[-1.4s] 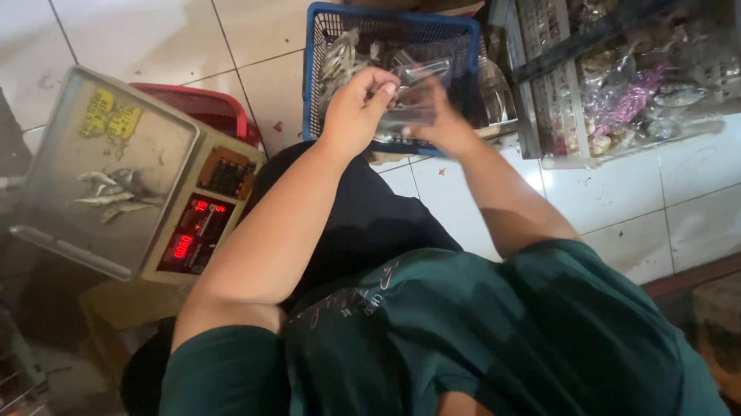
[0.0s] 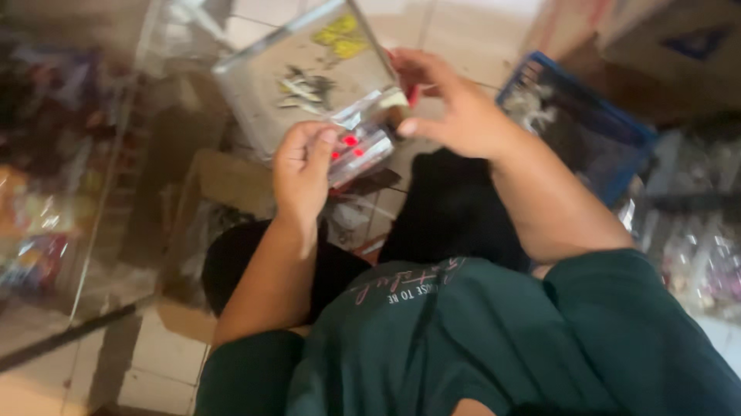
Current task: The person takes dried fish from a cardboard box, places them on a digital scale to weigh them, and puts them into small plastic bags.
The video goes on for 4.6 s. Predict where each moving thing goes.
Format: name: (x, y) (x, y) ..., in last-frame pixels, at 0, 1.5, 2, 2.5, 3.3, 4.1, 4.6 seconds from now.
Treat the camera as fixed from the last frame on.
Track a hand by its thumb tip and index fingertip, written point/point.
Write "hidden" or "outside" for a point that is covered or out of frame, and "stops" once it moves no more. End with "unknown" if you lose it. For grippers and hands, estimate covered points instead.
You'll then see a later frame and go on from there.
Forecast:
small clear plastic bag: (364, 136) (283, 184) (298, 180) (299, 171) (281, 149) (272, 141) (264, 156)
left hand: (329, 133)/(332, 131) (285, 176)/(282, 171) (274, 160)/(283, 151) (287, 164)/(298, 163) (276, 157)/(266, 161) (270, 152)/(271, 148) (254, 149)/(262, 151)
right hand: (412, 119)/(408, 76) (290, 144)/(279, 98) (271, 157)/(281, 154) (289, 121)/(300, 122) (289, 140)/(292, 133) (288, 150)/(282, 131) (280, 169)/(254, 157)

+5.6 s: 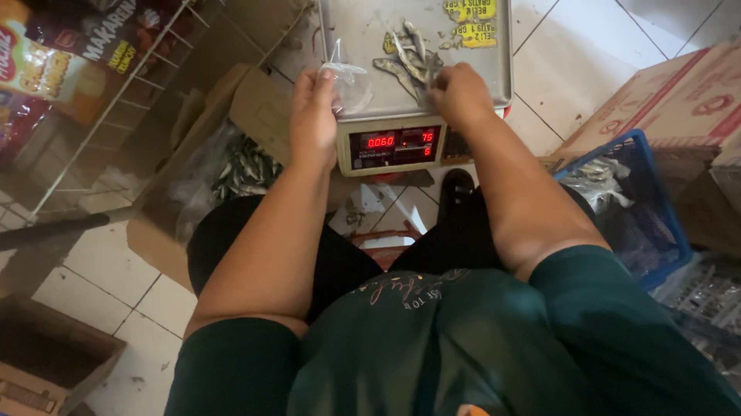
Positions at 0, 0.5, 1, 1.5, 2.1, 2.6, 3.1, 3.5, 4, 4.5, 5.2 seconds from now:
small clear plastic bag: (347, 86) (365, 96) (368, 96) (348, 92) (351, 94) (379, 99) (358, 93) (355, 97) (357, 96) (362, 94) (355, 104)
dark dried fish: (430, 76) (399, 109) hidden hidden hidden hidden hidden hidden hidden hidden hidden
curved silver dried fish: (395, 72) (395, 72) (395, 72) (392, 73) (390, 64) (383, 95) hidden hidden hidden hidden hidden
slender pale dried fish: (405, 58) (405, 58) (405, 58) (405, 58) (405, 58) (405, 58) (405, 58) (388, 50) (379, 79) (375, 89) hidden
small silver dried fish: (415, 38) (415, 38) (415, 38) (415, 38) (415, 38) (415, 38) (415, 38) (415, 38) (415, 38) (415, 38) (410, 53)
left hand: (328, 73)/(333, 78) (358, 89)/(362, 87) (348, 88)/(353, 84) (328, 81)/(336, 83) (337, 82)/(341, 79) (368, 94)/(373, 78) (340, 89)/(345, 87) (339, 87)/(346, 84) (351, 90)/(350, 78) (349, 93)/(346, 80) (344, 92)/(349, 83)
right hand: (432, 92)/(438, 87) (425, 119)/(424, 107) (402, 93)/(399, 84) (411, 98)/(418, 93) (434, 70)/(437, 67) (391, 102)/(395, 96) (414, 57)/(427, 48) (390, 53)/(388, 44) (407, 54)/(420, 42) (388, 87)/(388, 84) (407, 60)/(401, 48)

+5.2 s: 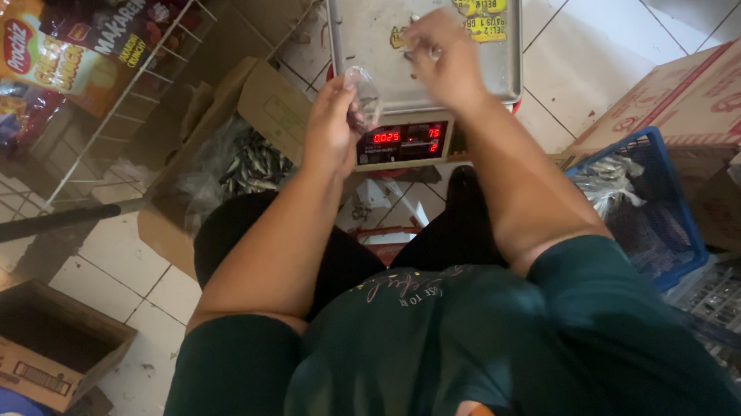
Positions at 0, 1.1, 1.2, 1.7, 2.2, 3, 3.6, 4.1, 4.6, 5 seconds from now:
small clear plastic bag: (362, 99) (379, 98) (374, 98) (366, 96) (365, 96) (380, 108) (387, 114) (385, 103) (419, 80) (416, 80)
small silver dried fish: (419, 49) (397, 105) hidden hidden hidden hidden hidden hidden hidden hidden
silvery dried fish: hidden (439, 47) (439, 47) (433, 53) (425, 23) (388, 108) hidden hidden hidden hidden
left hand: (351, 88)/(356, 78) (370, 98)/(373, 81) (367, 97)/(368, 81) (353, 92)/(358, 79) (354, 90)/(357, 78) (369, 97)/(377, 88) (363, 97)/(363, 92) (361, 96)/(364, 87) (405, 123)/(404, 95) (388, 103)/(381, 77)
right hand: (415, 56)/(410, 43) (388, 114)/(389, 103) (394, 102)/(390, 91) (446, 67)/(448, 47) (448, 40)/(455, 26) (396, 113)/(386, 93) (414, 97)/(416, 88) (395, 121)/(386, 105) (440, 59)/(443, 46) (424, 75)/(417, 70)

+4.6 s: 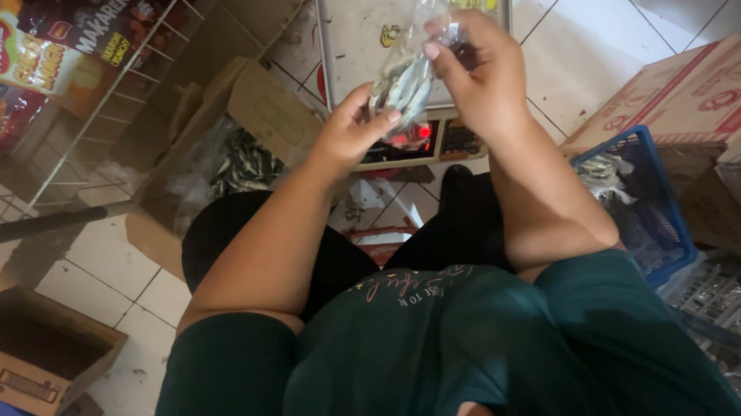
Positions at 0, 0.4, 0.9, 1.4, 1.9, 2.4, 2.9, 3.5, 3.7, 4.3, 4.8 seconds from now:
small clear plastic bag: (408, 72) (405, 71) (354, 76) (355, 76) (370, 93) (377, 112) (383, 85) (405, 72) (404, 74) (400, 86) (396, 91)
thin gray dried fish: (420, 56) (420, 56) (420, 56) (418, 53) (403, 83) hidden hidden hidden hidden hidden hidden
left hand: (395, 116)/(394, 88) (377, 95)/(370, 70) (332, 74)/(336, 74) (330, 72)/(335, 70) (353, 82)/(355, 80) (371, 96)/(371, 88) (342, 80)/(351, 64) (381, 97)/(369, 70) (371, 88)/(364, 71) (357, 83)/(358, 69) (363, 84)/(363, 62)
right hand: (429, 49)/(431, 36) (413, 65)/(405, 60) (429, 47)/(421, 30) (437, 63)/(442, 56) (434, 80)/(437, 71) (393, 113)/(387, 92) (413, 99)/(399, 86) (435, 69)/(437, 39) (445, 67)/(436, 51) (420, 98)/(408, 67) (420, 105)/(410, 83)

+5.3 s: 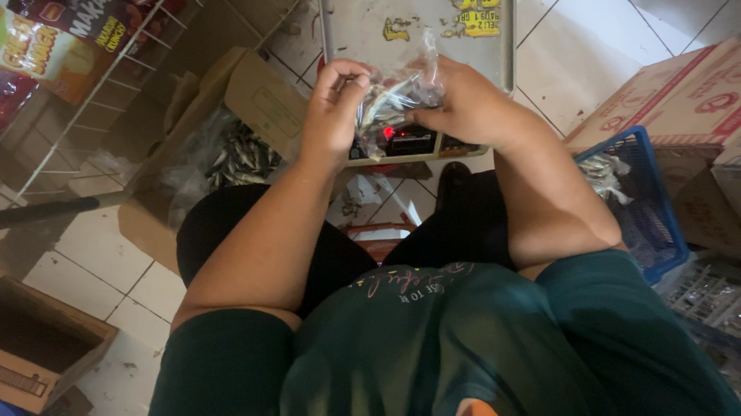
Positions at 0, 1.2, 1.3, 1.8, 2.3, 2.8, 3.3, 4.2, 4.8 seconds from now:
small clear plastic bag: (396, 99) (404, 136) (406, 129) (412, 122) (414, 125) (400, 127) (401, 128) (395, 140) (405, 95)
left hand: (366, 84)/(366, 77) (416, 132)/(443, 147) (414, 135)/(441, 142) (417, 135)/(421, 161) (414, 139)/(412, 159) (414, 138)/(420, 155) (405, 123)/(407, 156) (400, 128)/(396, 150) (406, 113)/(418, 101)
right hand: (413, 119)/(397, 82) (426, 78)/(417, 70) (434, 65)/(426, 53) (449, 48)/(451, 33) (426, 65)/(424, 72) (420, 73)/(417, 68) (404, 93)/(391, 87) (415, 124)/(405, 120) (406, 142)/(392, 156)

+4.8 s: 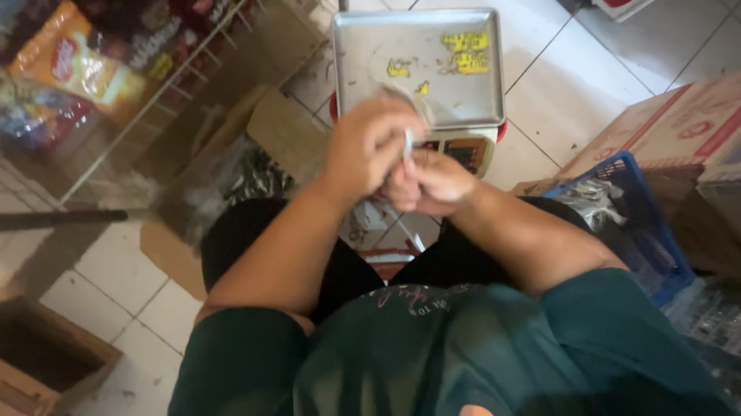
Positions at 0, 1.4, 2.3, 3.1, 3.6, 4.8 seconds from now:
small clear plastic bag: (405, 120) (389, 126) (395, 130) (396, 148) (393, 150) (618, 217)
left hand: (406, 135)/(416, 124) (381, 116)/(378, 105) (389, 119)/(392, 114) (392, 123)/(399, 122) (385, 115)/(391, 136) (362, 94)/(372, 95)
right hand: (408, 162)/(395, 175) (393, 131)/(390, 108) (402, 118)/(422, 89) (406, 118)/(405, 111) (402, 116)/(398, 108) (601, 229)/(619, 228)

